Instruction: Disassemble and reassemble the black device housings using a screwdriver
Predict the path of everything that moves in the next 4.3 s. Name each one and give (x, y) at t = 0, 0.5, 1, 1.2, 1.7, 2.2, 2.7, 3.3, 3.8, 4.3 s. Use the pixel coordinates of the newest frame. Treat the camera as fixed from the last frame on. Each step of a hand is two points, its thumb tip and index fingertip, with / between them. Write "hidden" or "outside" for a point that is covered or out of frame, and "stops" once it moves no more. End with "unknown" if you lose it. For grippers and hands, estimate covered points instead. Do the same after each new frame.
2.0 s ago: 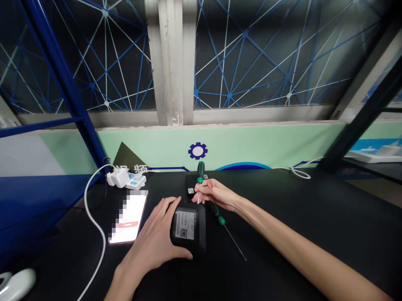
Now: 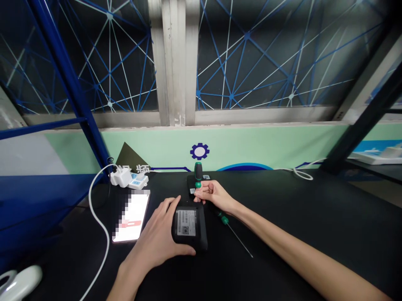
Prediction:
green and black screwdriver: (198, 184) (205, 178) (216, 177) (216, 179) (222, 198) (223, 213) (223, 213) (235, 221) (238, 224) (238, 224)
green and black screwdriver: (225, 220) (225, 220) (225, 220) (225, 220) (225, 220) (225, 220) (224, 220) (225, 229) (223, 230) (212, 231)
left hand: (190, 250)/(181, 197) (192, 248)/(184, 205) (192, 242)/(182, 205) (192, 240)/(181, 204) (192, 238)/(182, 204) (192, 237)/(182, 205) (191, 237)/(181, 204) (192, 237)/(181, 204) (184, 221)/(181, 203) (167, 215)/(175, 202)
right hand: (192, 194)/(197, 196) (198, 184)/(198, 175) (207, 169)/(207, 179) (207, 179)/(204, 172) (211, 195)/(210, 187) (209, 198)/(211, 193) (203, 206)/(209, 198) (211, 207)/(216, 202) (209, 207)/(216, 202) (202, 222)/(197, 204)

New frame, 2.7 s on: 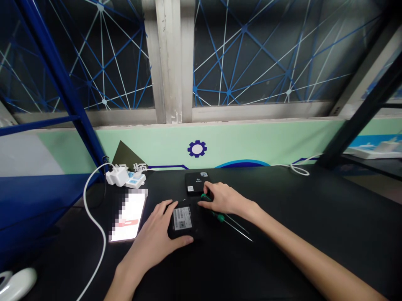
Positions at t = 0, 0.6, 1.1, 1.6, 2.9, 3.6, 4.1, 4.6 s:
black housing cover with white label: (185, 220) (186, 220) (185, 220) (186, 220) (189, 209) (195, 189) stops
green and black screwdriver: (219, 211) (232, 219) (234, 222) stops
green and black screwdriver: (220, 217) (222, 227) (219, 227) (208, 231) stops
left hand: (189, 235)/(179, 202) (189, 235)/(178, 202) (182, 219)/(179, 202) (164, 213)/(172, 200) (159, 209)/(162, 199) (164, 214)/(168, 205) stops
right hand: (200, 204)/(207, 195) (209, 204)/(214, 200) (207, 205)/(213, 200) (200, 220)/(195, 202) (200, 231)/(202, 204) (197, 205)/(207, 194) (198, 204)/(207, 195) (197, 198)/(199, 191)

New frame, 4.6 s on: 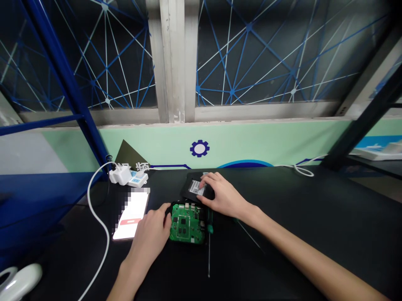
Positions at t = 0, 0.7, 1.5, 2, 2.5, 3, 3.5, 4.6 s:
green circuit board: (187, 223) (187, 225) (188, 226) (187, 225) (188, 221) (191, 213) (195, 212) (212, 191)
right hand: (200, 197)/(202, 190) (203, 219)/(200, 216) (199, 215)/(200, 214) (200, 215)/(202, 215) (202, 217)/(202, 216) (199, 211)/(200, 210) (199, 207)/(200, 208) (208, 191)/(211, 193)

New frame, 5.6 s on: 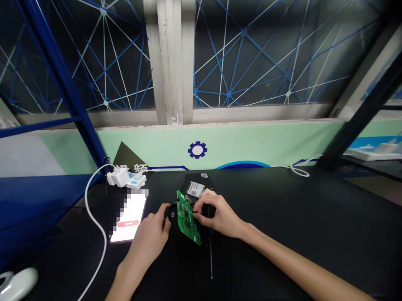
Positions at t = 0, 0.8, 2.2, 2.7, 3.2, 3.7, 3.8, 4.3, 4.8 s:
black housing cover with white label: (195, 190) (195, 190) (195, 190) (195, 190) (195, 191) (196, 190) (197, 191) (196, 196) (191, 216)
green circuit board: (188, 218) (185, 223) (187, 224) (186, 226) (190, 228) stops
left hand: (166, 218)/(170, 206) (166, 220)/(171, 207) (166, 217)/(171, 206) (166, 217)/(171, 206) (171, 217)/(172, 206) (170, 220)/(172, 206) (170, 219)/(172, 206) (168, 213)/(172, 204) (171, 209)/(171, 214)
right hand: (194, 214)/(195, 214) (195, 219)/(196, 218) (200, 219)/(199, 218) (198, 219)/(198, 219) (198, 201)/(200, 186) (196, 206)/(198, 185) (196, 206)/(199, 186) (197, 213)/(206, 196) (195, 240)/(203, 214)

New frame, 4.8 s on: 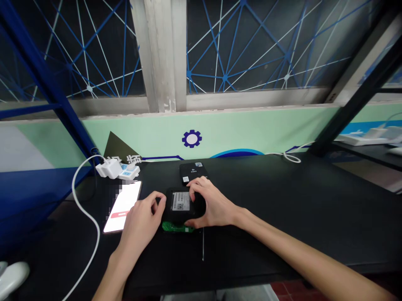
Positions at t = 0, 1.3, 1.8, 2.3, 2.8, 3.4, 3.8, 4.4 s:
left hand: (163, 199)/(164, 203) (166, 203)/(165, 204) (166, 204)/(165, 196) stops
right hand: (188, 227)/(195, 202) (191, 234)/(199, 213) (191, 239)/(199, 216) (190, 240)/(200, 216) (188, 241)/(198, 216) (190, 238)/(198, 215) (191, 239)/(200, 216) (190, 238)/(202, 219)

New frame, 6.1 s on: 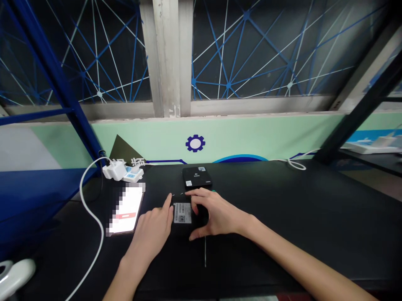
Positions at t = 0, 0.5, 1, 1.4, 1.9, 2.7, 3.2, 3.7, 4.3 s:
green and black screwdriver: (205, 237) (205, 237) (205, 237) (205, 237) (206, 221) (208, 216) (215, 184) (202, 191) (212, 196)
left hand: (170, 209)/(170, 194) (170, 210)/(169, 194) (170, 208)/(169, 194) (171, 207)/(171, 195) (172, 208)/(171, 195) (172, 208)/(171, 195) (178, 208)/(180, 204) (176, 209)/(177, 217) (175, 208)/(178, 205)
right hand: (192, 243)/(199, 216) (192, 244)/(203, 222) (190, 237)/(199, 220) (203, 200)/(202, 194) (206, 213)/(199, 200) (207, 223)/(206, 203) (211, 175)/(215, 175) (203, 183)/(208, 182) (204, 182)/(211, 185)

